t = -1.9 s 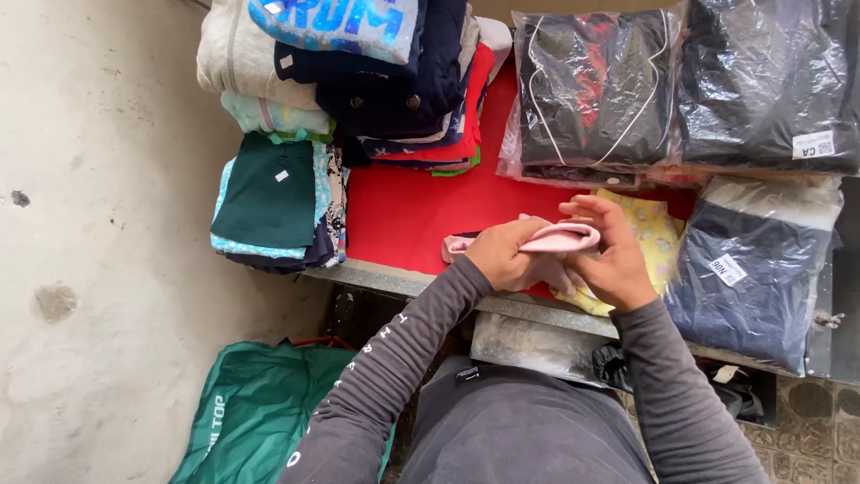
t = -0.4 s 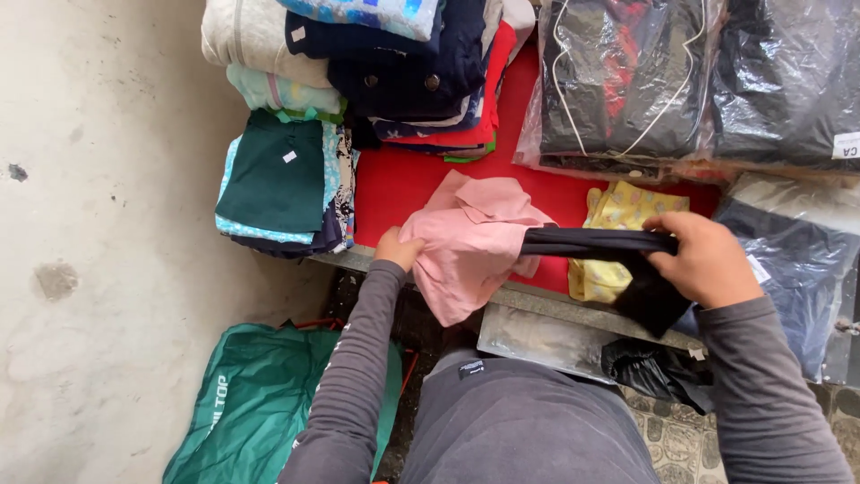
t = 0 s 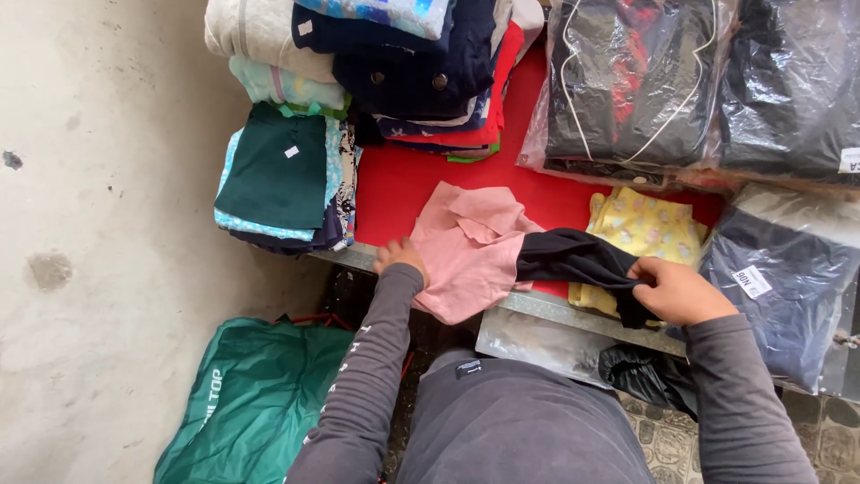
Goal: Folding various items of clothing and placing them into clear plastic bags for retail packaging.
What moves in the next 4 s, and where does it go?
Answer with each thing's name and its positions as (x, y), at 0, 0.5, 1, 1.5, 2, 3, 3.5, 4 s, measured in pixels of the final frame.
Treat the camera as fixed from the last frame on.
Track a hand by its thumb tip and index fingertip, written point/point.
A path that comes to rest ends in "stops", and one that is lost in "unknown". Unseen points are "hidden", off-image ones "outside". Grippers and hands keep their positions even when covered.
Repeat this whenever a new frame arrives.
pink skirt with attached black leggings: (494, 255) (514, 261) (474, 244) (476, 228) (476, 241) (501, 254) (500, 252) (487, 228)
left hand: (425, 279)/(403, 240) (502, 186)/(510, 181) (413, 198)/(402, 186) (467, 271)/(479, 242) (489, 293)/(475, 297) (494, 236)/(494, 237) (498, 233)/(490, 232) (480, 181)/(475, 171)
right hand: (643, 291)/(633, 287) (632, 301)/(617, 313) (587, 312)/(591, 309) (659, 221)/(643, 215) (620, 259)/(618, 255) (644, 243)/(646, 239) (708, 226)/(688, 225) (696, 224)/(715, 217)

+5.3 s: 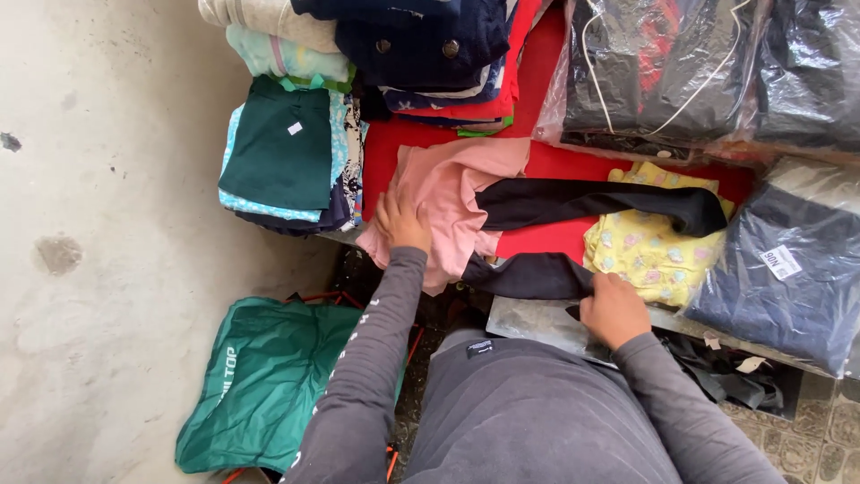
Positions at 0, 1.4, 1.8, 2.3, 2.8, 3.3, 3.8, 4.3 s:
pink skirt with attached black leggings: (473, 215) (479, 206) (490, 206) (481, 207) (492, 203) (493, 201) (483, 203) (492, 209)
left hand: (423, 206)/(406, 185) (479, 227)/(466, 215) (466, 240)/(468, 229) (478, 287)/(463, 276) (482, 220)/(476, 218) (504, 257)/(487, 239) (435, 256)/(428, 243) (468, 266)/(457, 267)
right hand: (588, 300)/(597, 291) (692, 230)/(687, 245) (711, 227)/(724, 209) (702, 258)/(699, 240) (697, 230)/(686, 224) (701, 252)/(702, 242) (654, 290)/(653, 282) (675, 294)/(667, 292)

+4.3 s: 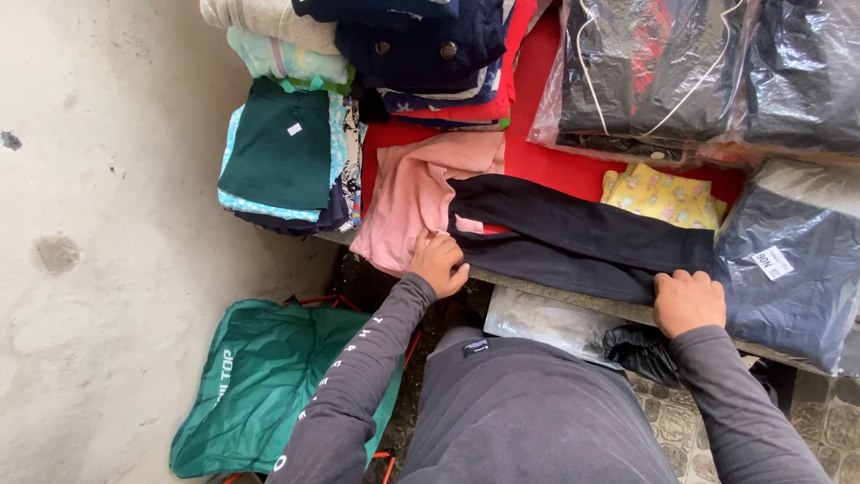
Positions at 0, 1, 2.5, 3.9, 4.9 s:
left hand: (465, 266)/(454, 267) (479, 246)/(471, 234) (438, 278)/(439, 262) (480, 215)/(489, 196) (480, 197)/(474, 172)
right hand: (669, 294)/(661, 292) (619, 285)/(621, 254) (620, 300)/(622, 287) (658, 256)/(674, 227) (601, 239)/(611, 221)

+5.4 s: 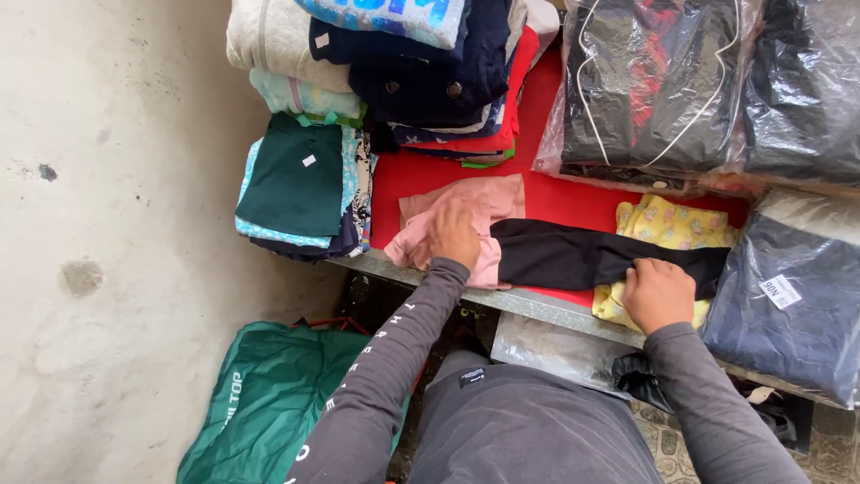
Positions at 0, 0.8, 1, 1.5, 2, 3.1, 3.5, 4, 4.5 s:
pink skirt with attached black leggings: (511, 250) (504, 239) (504, 238) (512, 239) (480, 250) (487, 262) (508, 258) (519, 255) (520, 252)
left hand: (470, 224)/(470, 208) (435, 207)/(422, 199) (432, 200)/(420, 198) (426, 226)/(390, 229) (442, 219)/(420, 212) (384, 247)/(382, 231) (401, 257)/(402, 247) (481, 222)/(481, 202) (493, 210)/(490, 184)
right hand: (628, 270)/(637, 261) (513, 182)/(519, 174) (504, 181)/(507, 175) (457, 265)/(471, 227) (485, 243)/(480, 239) (657, 261)/(703, 261) (723, 260)/(733, 247) (668, 243)/(682, 232) (555, 270)/(552, 253)

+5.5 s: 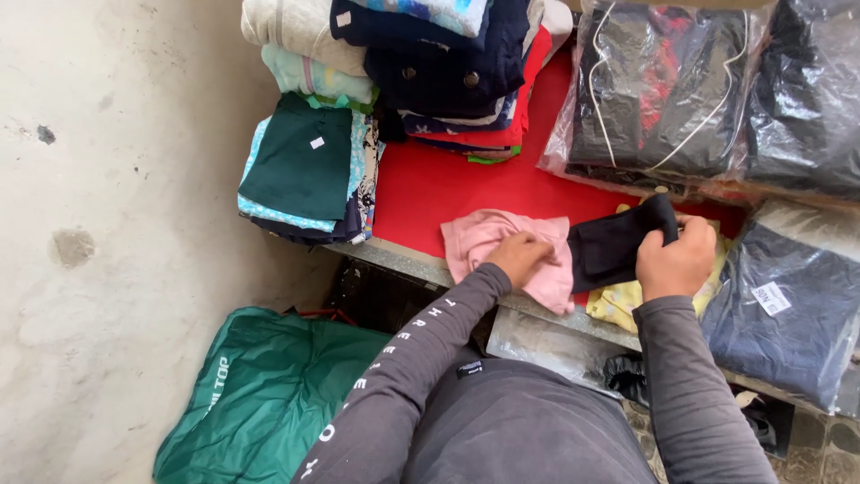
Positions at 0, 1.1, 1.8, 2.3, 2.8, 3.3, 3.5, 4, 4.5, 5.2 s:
pink skirt with attached black leggings: (556, 261) (538, 258) (540, 243) (558, 222) (573, 220) (563, 217) (558, 215) (533, 210) (544, 216) (544, 216)
clear plastic bag with label: (554, 350) (554, 350) (554, 350) (554, 350) (554, 350) (536, 340) (540, 339) (578, 330) (615, 323) (653, 284)
left hand: (544, 263)/(549, 257) (535, 230)/(525, 191) (495, 232)/(482, 224) (513, 256)/(506, 228) (535, 288)/(532, 262) (549, 283)/(561, 247) (535, 280)/(547, 242) (508, 254)/(514, 228) (578, 364)/(588, 352) (538, 362)/(545, 359)
right hand: (664, 236)/(675, 230) (563, 230)/(564, 199) (571, 246)/(584, 234) (555, 284)/(571, 253) (561, 313)/(567, 313) (554, 363)/(555, 350) (561, 359)/(560, 357) (614, 346)/(611, 350) (668, 281)/(668, 288) (721, 206)/(720, 209)

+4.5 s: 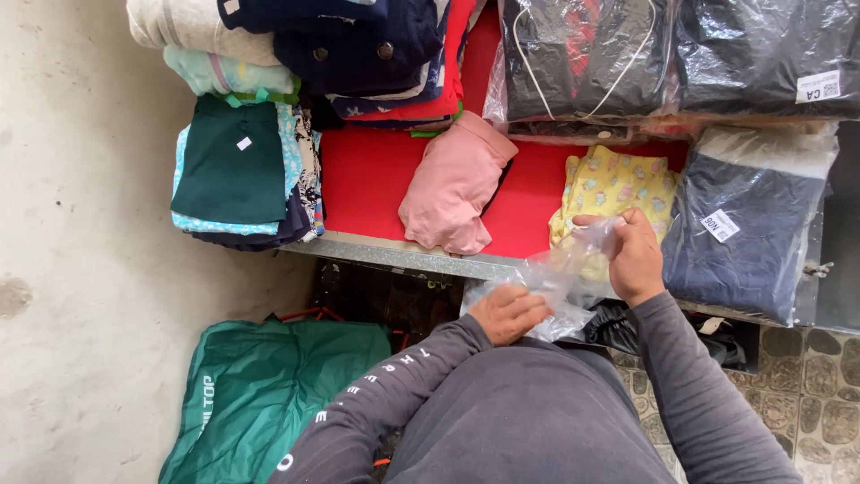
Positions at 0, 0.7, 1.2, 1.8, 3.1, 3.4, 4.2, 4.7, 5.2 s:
yellow patterned garment: (613, 196) (613, 196) (613, 196) (613, 196) (613, 196) (613, 196) (613, 196) (596, 213) (630, 217)
clear plastic bag with label: (554, 280) (585, 233) (552, 172) (506, 227) (539, 193) (525, 215) (525, 203) (536, 188) (542, 194)
left hand: (544, 322)/(552, 308) (516, 325)/(522, 320) (503, 226)/(513, 232) (501, 164)/(502, 149) (474, 204)/(453, 204) (492, 254)/(474, 233) (470, 250)/(451, 238) (502, 232)/(478, 228) (459, 216)/(456, 202)
right hand: (618, 226)/(619, 232) (657, 141)/(658, 144) (608, 214)/(623, 185) (624, 228)/(609, 184) (622, 182)/(624, 184) (597, 207)/(611, 202) (547, 245)/(598, 215) (570, 242)/(601, 193) (630, 229)/(645, 203)

